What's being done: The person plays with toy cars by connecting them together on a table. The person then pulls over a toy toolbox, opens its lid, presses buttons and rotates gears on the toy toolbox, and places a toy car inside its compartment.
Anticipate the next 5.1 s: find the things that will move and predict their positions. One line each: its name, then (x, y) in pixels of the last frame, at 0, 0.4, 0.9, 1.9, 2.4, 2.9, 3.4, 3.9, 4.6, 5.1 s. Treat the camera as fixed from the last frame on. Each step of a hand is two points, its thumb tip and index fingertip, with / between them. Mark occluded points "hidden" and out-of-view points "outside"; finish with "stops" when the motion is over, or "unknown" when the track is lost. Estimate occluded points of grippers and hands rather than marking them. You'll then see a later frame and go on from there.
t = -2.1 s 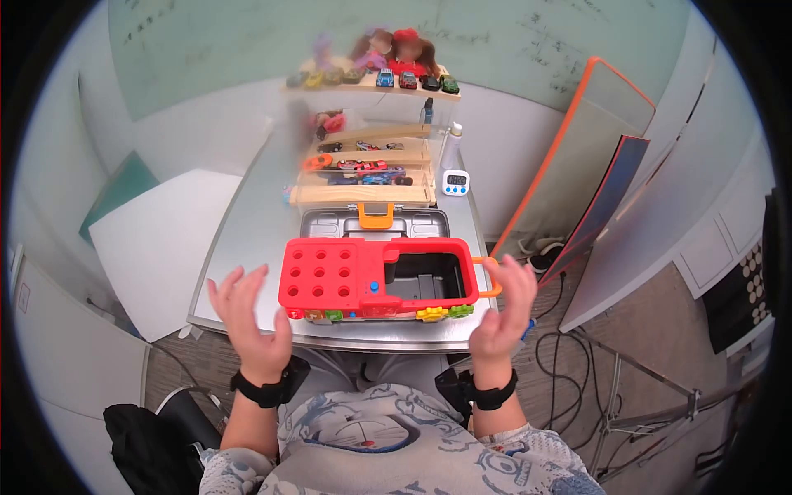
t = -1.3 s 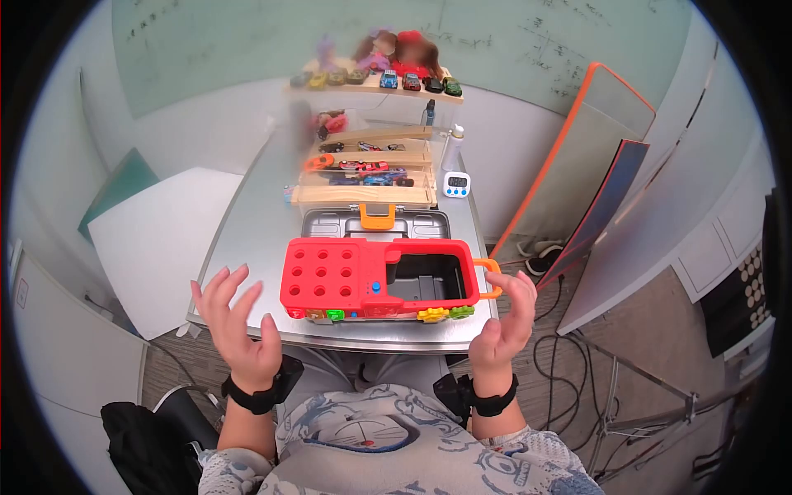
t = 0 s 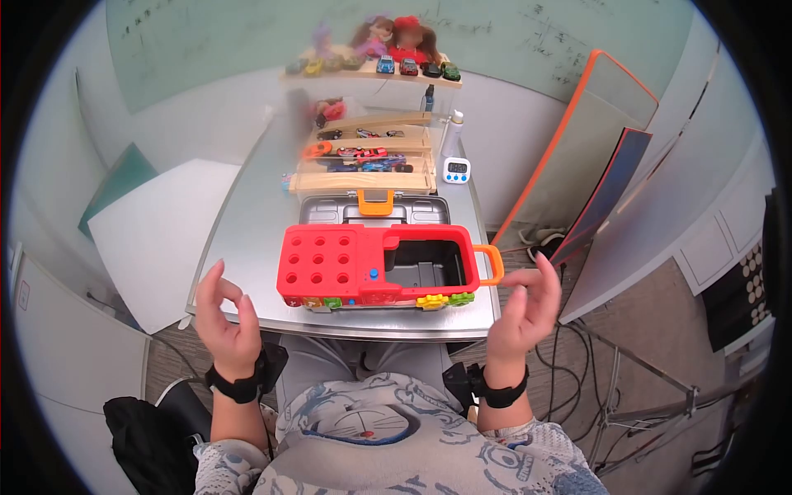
left hand: (247, 298)/(221, 259) (297, 305)/(283, 262) (327, 308)/(319, 268) (330, 286)/(319, 243) (348, 300)/(348, 263) (275, 272)/(267, 240) (329, 301)/(327, 271) (332, 311)/(329, 280) (325, 300)/(308, 261) (314, 306)/(298, 266)
right hand: (497, 287)/(519, 252) (436, 293)/(450, 249) (443, 293)/(463, 254) (475, 274)/(495, 237) (417, 289)/(425, 260) (509, 255)/(520, 232) (418, 297)/(419, 266) (419, 299)/(424, 262) (446, 288)/(469, 242) (479, 287)/(487, 256)

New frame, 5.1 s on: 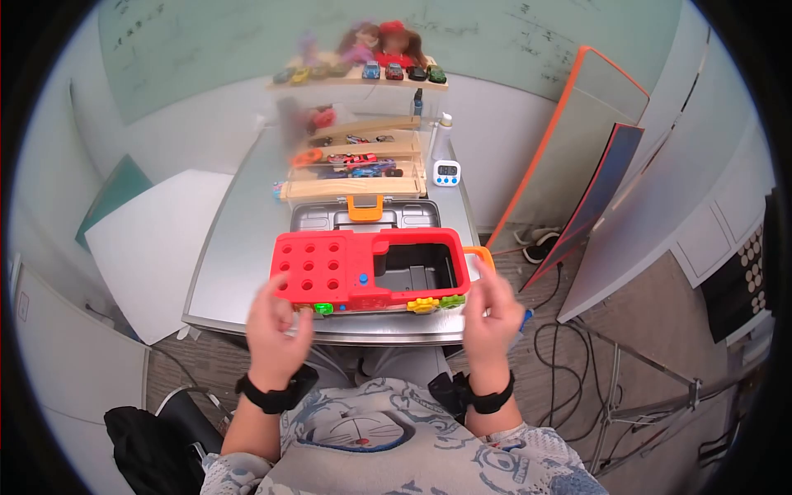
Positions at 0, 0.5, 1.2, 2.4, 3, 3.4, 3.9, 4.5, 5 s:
left hand: (305, 312)/(287, 274) (327, 318)/(316, 281) (293, 302)/(267, 250) (324, 321)/(279, 254) (351, 328)/(297, 276) (251, 288)/(168, 267) (311, 319)/(319, 287) (291, 302)/(289, 281) (259, 309)/(251, 294)
right hand: (468, 289)/(474, 258) (427, 294)/(429, 264) (456, 283)/(478, 234) (426, 293)/(466, 232) (436, 299)/(505, 253) (487, 288)/(556, 254) (437, 298)/(433, 266) (480, 290)/(487, 278) (502, 301)/(526, 291)

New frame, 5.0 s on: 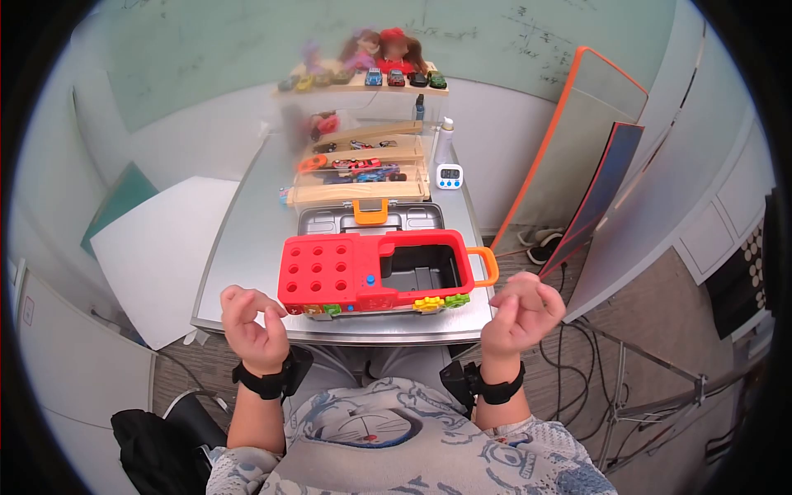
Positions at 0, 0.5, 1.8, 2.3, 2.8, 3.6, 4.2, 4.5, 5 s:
left hand: (270, 308)/(263, 294) (333, 324)/(307, 283) (324, 318)/(271, 274) (313, 315)/(268, 279) (291, 307)/(229, 272) (333, 305)/(319, 261) (333, 301)/(327, 266) (328, 305)/(327, 268) (345, 310)/(327, 270)
right hand: (504, 297)/(526, 286) (460, 306)/(489, 271) (464, 296)/(528, 261) (493, 283)/(554, 257) (460, 288)/(519, 256) (437, 275)/(451, 239) (416, 285)/(425, 270) (413, 304)/(421, 275) (402, 306)/(413, 279)

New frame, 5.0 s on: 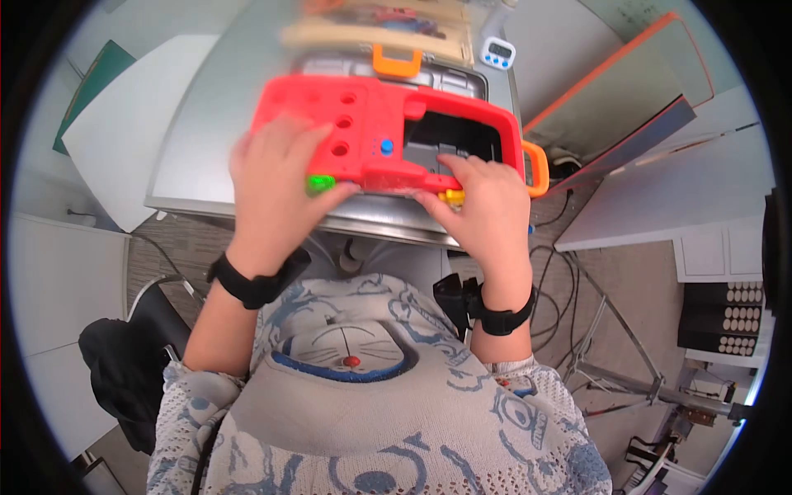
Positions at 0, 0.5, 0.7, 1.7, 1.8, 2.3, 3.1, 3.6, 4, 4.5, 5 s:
left hand: (342, 188)/(324, 127) (327, 195)/(326, 130) (312, 195)/(322, 132) (290, 193)/(304, 137) stops
right hand: (425, 196)/(447, 161) (422, 194)/(448, 161) (422, 193)/(450, 161) (423, 193)/(451, 163) (424, 194)/(451, 164) (424, 193)/(451, 164) (423, 196)/(449, 162) (422, 194)/(449, 162) (423, 192)/(450, 163) (425, 203)/(445, 164) (450, 185)/(455, 140)

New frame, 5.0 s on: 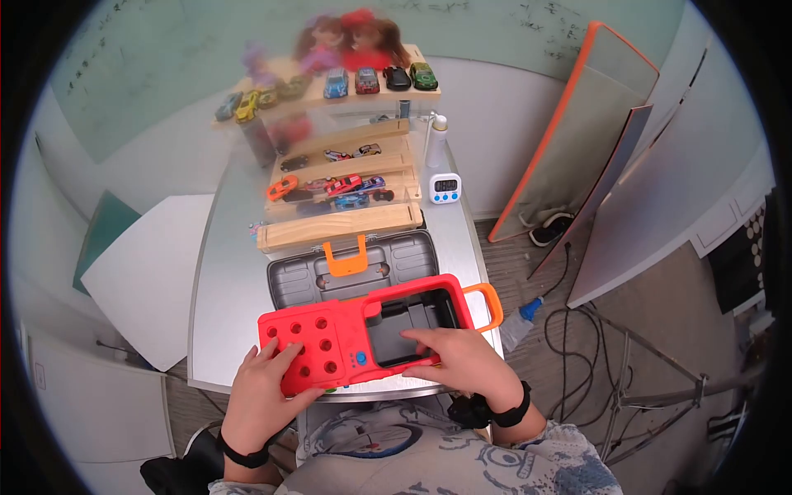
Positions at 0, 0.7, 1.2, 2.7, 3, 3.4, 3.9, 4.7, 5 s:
left hand: (319, 391)/(297, 347) (318, 388)/(292, 342) (285, 374)/(289, 313) (348, 393)/(329, 345) (349, 392)/(327, 340) (351, 390)/(302, 325) (351, 392)/(320, 332) (353, 391)/(301, 325) (347, 389)/(314, 330)
right hand: (406, 375)/(406, 333) (387, 364)/(384, 343) (430, 320)/(404, 313) (370, 374)/(379, 345) (367, 372)/(375, 333) (368, 371)/(366, 331) (369, 368)/(373, 313) (373, 372)/(365, 322) (368, 370)/(397, 301)

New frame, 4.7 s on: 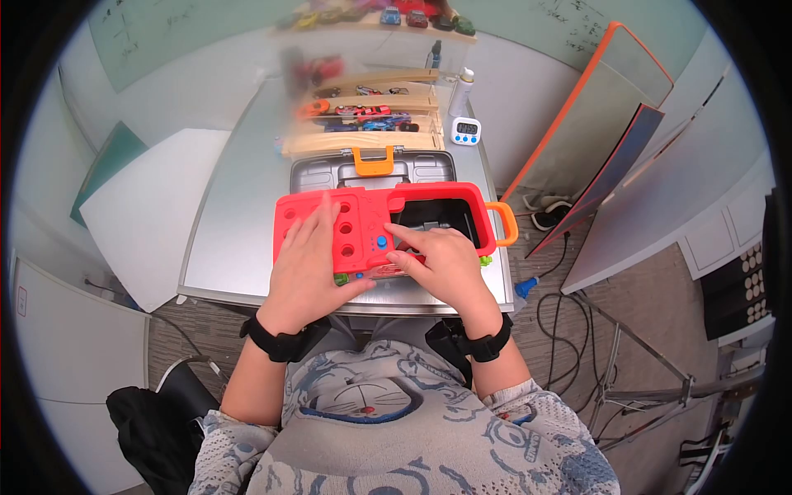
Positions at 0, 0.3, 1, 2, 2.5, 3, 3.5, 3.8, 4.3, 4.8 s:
left hand: (367, 284)/(330, 196) (359, 286)/(341, 206) (366, 288)/(344, 205) (424, 350)/(403, 174) (244, 333)/(187, 203) (341, 354)/(300, 192) (423, 398)/(456, 259) (417, 399)/(461, 252) (378, 382)/(320, 210) (381, 356)/(364, 205)
right hand: (392, 264)/(394, 205) (390, 256)/(430, 181) (434, 244)/(484, 170) (403, 285)/(462, 164) (362, 320)/(426, 149) (314, 369)/(301, 199) (472, 347)/(437, 188) (451, 345)/(457, 178) (335, 394)/(331, 203) (366, 343)/(363, 201)

